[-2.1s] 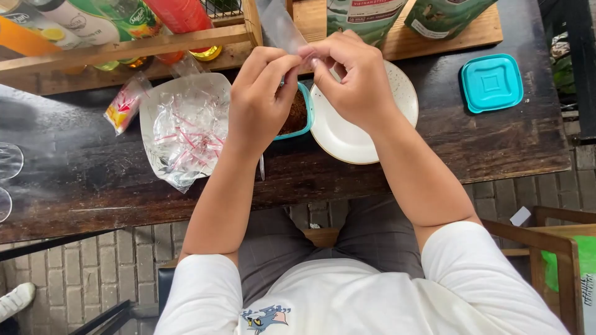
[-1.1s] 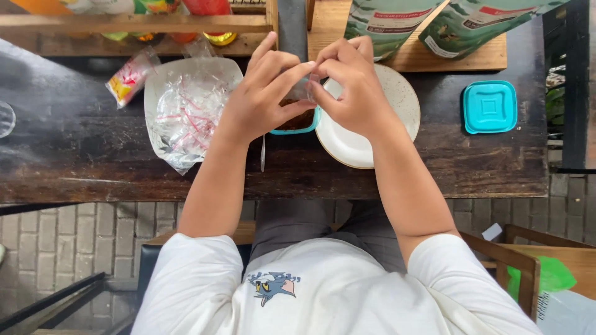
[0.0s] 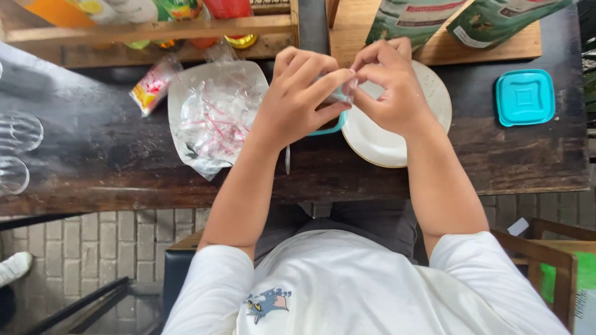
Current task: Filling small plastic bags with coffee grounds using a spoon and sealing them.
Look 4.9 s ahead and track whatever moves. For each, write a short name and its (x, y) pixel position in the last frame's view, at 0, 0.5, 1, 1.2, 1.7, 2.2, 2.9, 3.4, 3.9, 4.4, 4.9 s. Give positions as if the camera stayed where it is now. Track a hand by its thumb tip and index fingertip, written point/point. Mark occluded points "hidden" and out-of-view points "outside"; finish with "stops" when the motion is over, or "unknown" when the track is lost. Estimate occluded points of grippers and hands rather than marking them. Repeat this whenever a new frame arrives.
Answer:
small clear zip bag: (343, 88) (340, 92) (337, 90) (330, 87) (291, 61) (287, 65) (286, 65) (297, 65) (301, 68) (302, 72) (304, 75)
small metal spoon: (288, 159) (288, 159) (288, 159) (288, 159) (288, 159) (290, 145) (325, 135) (365, 71) (348, 82) (355, 76) (358, 72)
left hand: (352, 93)/(349, 77) (358, 104)/(356, 70) (356, 101)/(350, 76) (347, 97)/(338, 70) (306, 64)/(286, 69) (302, 61)/(283, 69) (308, 70)/(280, 70) (316, 75)/(294, 62) (316, 79)/(306, 50) (315, 82)/(309, 58) (319, 86)/(310, 63)
right hand: (341, 84)/(349, 90) (349, 84)/(360, 94) (346, 85)/(355, 93) (352, 82)/(347, 72) (312, 159)/(282, 152) (286, 171)/(288, 177) (357, 137)/(334, 127) (388, 46)/(369, 59) (359, 64)/(349, 74) (373, 47)/(357, 68) (384, 46)/(365, 63)

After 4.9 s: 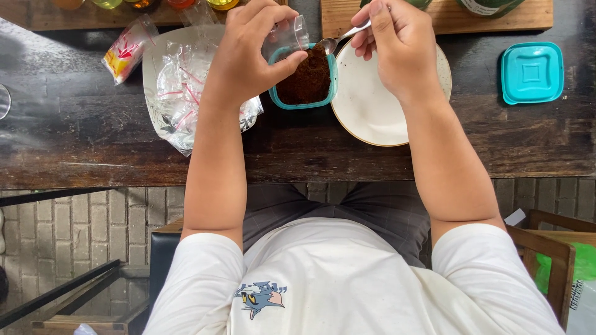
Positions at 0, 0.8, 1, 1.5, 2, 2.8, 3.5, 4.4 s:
small clear zip bag: (287, 38) (297, 49) (299, 49) (300, 48) (296, 42) (282, 27) (289, 33) (292, 38)
small metal spoon: (347, 34) (347, 32) (346, 32) (333, 37) (338, 28) (352, 33) (359, 79) (360, 80)
left hand: (304, 52)/(294, 23) (312, 62)/(305, 32) (314, 61)/(308, 32) (318, 59)/(310, 32) (313, 53)/(307, 27) (299, 36)/(288, 14) (306, 43)/(296, 22) (309, 49)/(298, 27)
right hand: (377, 2)/(356, 25) (377, 2)/(354, 24) (369, 7)/(348, 25) (358, 31)/(339, 32) (375, 20)/(352, 21) (387, 2)/(361, 24) (359, 35)/(364, 50) (426, 104)/(449, 68)

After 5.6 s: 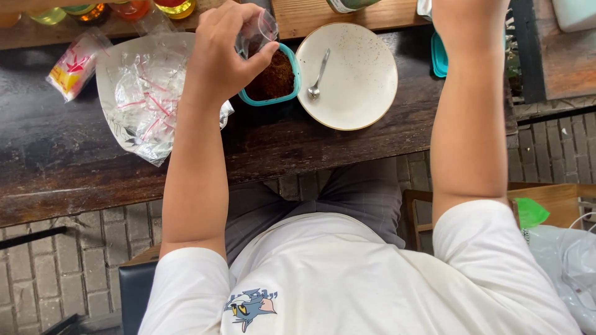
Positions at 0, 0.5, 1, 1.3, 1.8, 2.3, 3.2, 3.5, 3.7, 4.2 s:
green coffee pouch: (426, 9) (426, 9) (426, 9) (426, 9) (503, 26) hidden hidden outside stops

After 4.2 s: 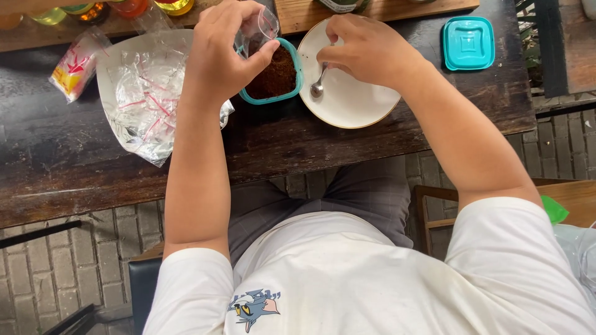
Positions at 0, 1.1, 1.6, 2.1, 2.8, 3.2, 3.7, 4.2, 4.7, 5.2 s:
small clear zip bag: (257, 32) (240, 25) (247, 26) (247, 27) (244, 30) (258, 36) (257, 35) (238, 14) (242, 18) (246, 26)
small metal spoon: (321, 77) (303, 38) (300, 41) (304, 46) (306, 8) (292, 17) (285, 25) (307, 30) (298, 47) (306, 34)
left hand: (273, 40)/(261, 20) (258, 32)/(241, 17) (266, 32)/(252, 16) (263, 34)/(250, 16) (261, 37)/(250, 16) (272, 46)/(262, 24) (271, 43)/(262, 22) (245, 12)/(246, 7) (249, 13)/(250, 11) (258, 30)/(255, 19)
right hand: (329, 64)/(331, 61) (318, 15)/(313, 20) (317, 25)/(306, 36) (318, 27)/(306, 41) outside outside/(301, 13) (306, 26)/(293, 22) (327, 8)/(314, 21) (308, 29)/(301, 42) (326, 16)/(311, 27)

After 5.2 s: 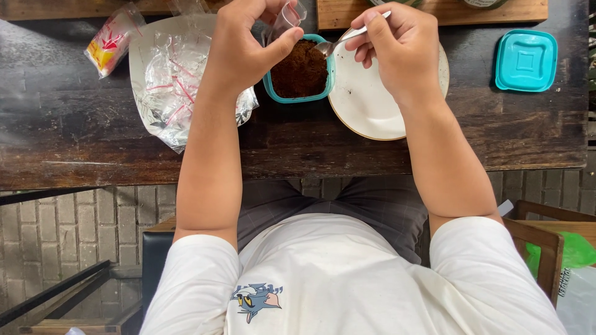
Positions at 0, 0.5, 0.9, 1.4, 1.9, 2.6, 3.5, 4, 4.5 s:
small clear zip bag: (284, 23) (290, 35) (298, 38) (292, 33) (288, 25) (287, 26) (297, 38) (287, 26) (284, 17)
small metal spoon: (346, 36) (356, 21) (344, 27) (324, 28) (337, 33) (343, 36) (336, 30) (355, 16) (336, 45)
left hand: (296, 29)/(294, 16) (306, 47)/(297, 27) (313, 53)/(307, 31) (309, 42)/(300, 25) (304, 32)/(295, 19) (302, 34)/(294, 19) (314, 50)/(306, 25) (305, 34)/(294, 17) (308, 28)/(288, 14)
right hand: (372, 19)/(354, 29) outside/(368, 17) (374, 8)/(355, 19) (351, 33)/(336, 25) (359, 19)/(345, 24) (363, 17)/(348, 29) (357, 24)/(341, 22) (396, 3)/(371, 6) (351, 28)/(339, 41)

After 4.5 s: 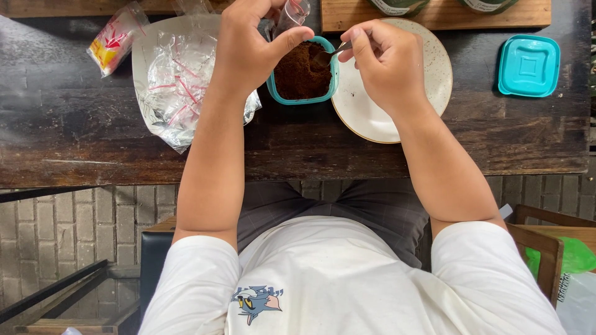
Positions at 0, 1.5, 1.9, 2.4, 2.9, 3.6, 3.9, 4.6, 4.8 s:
small clear zip bag: (289, 19) (292, 26) (284, 19) (283, 17) (285, 19) (326, 49) (328, 45) (341, 42) (342, 41)
small metal spoon: (341, 47) (360, 16) (332, 53) (322, 78) (320, 87) (326, 93) stops
left hand: (313, 30)/(293, 16) (314, 36)/(303, 17) (300, 16)/(297, 6) (299, 15)/(294, 9) (302, 18)/(294, 8) (349, 51)/(341, 31) (346, 55)/(344, 25) (330, 30)/(334, 28) (329, 30)/(333, 29)
right hand: (355, 31)/(343, 43) (401, 6)/(380, 6) (345, 38)/(340, 45) (313, 97)/(323, 84) (322, 125)/(320, 84) (340, 54)/(341, 49) (355, 41)/(349, 40) (363, 42)/(362, 39) (385, 29)/(384, 49)

